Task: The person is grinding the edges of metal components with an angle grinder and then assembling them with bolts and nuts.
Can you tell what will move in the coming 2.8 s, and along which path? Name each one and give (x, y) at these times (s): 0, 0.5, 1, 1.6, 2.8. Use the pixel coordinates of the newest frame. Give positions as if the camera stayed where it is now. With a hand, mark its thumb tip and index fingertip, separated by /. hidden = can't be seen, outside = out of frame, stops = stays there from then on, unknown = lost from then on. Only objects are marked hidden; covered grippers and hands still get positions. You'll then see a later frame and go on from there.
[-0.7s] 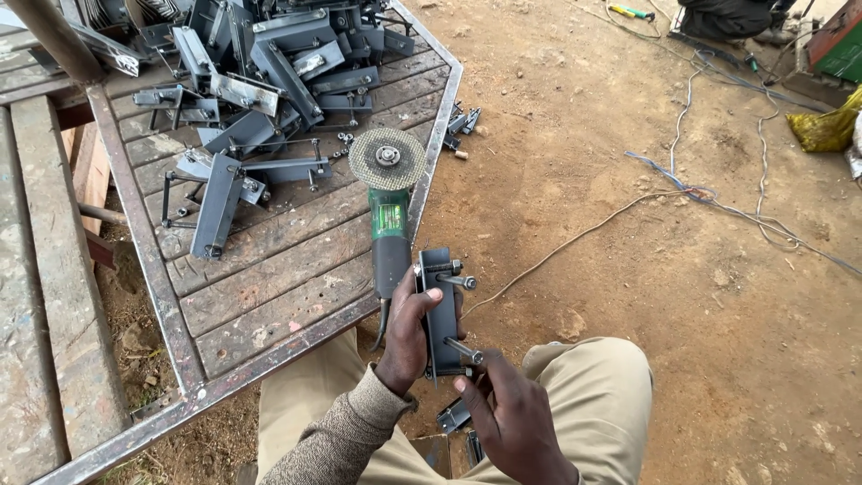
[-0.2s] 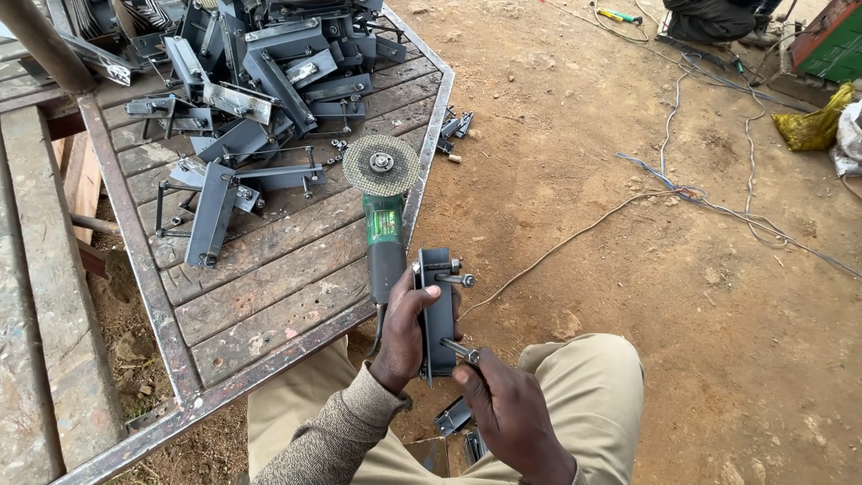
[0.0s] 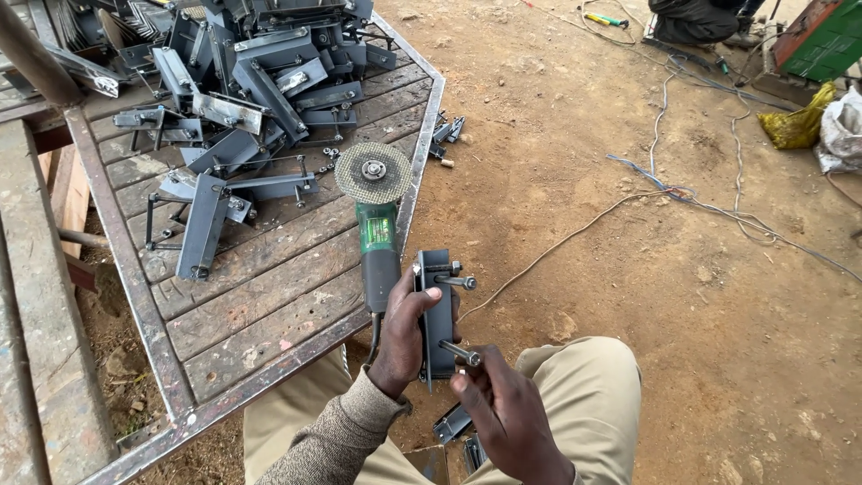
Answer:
gray metal bracket with bolts: (436, 314) (435, 321) (422, 318) (418, 324) (416, 326)
left hand: (435, 292)/(450, 261) (434, 297)/(445, 266) (431, 293)/(433, 286) (437, 289)/(421, 302) (440, 300)/(415, 310)
right hand: (456, 378)/(463, 373) (453, 374)/(470, 396) (460, 360)/(471, 345) (457, 359)/(466, 366) (454, 360)/(459, 360)

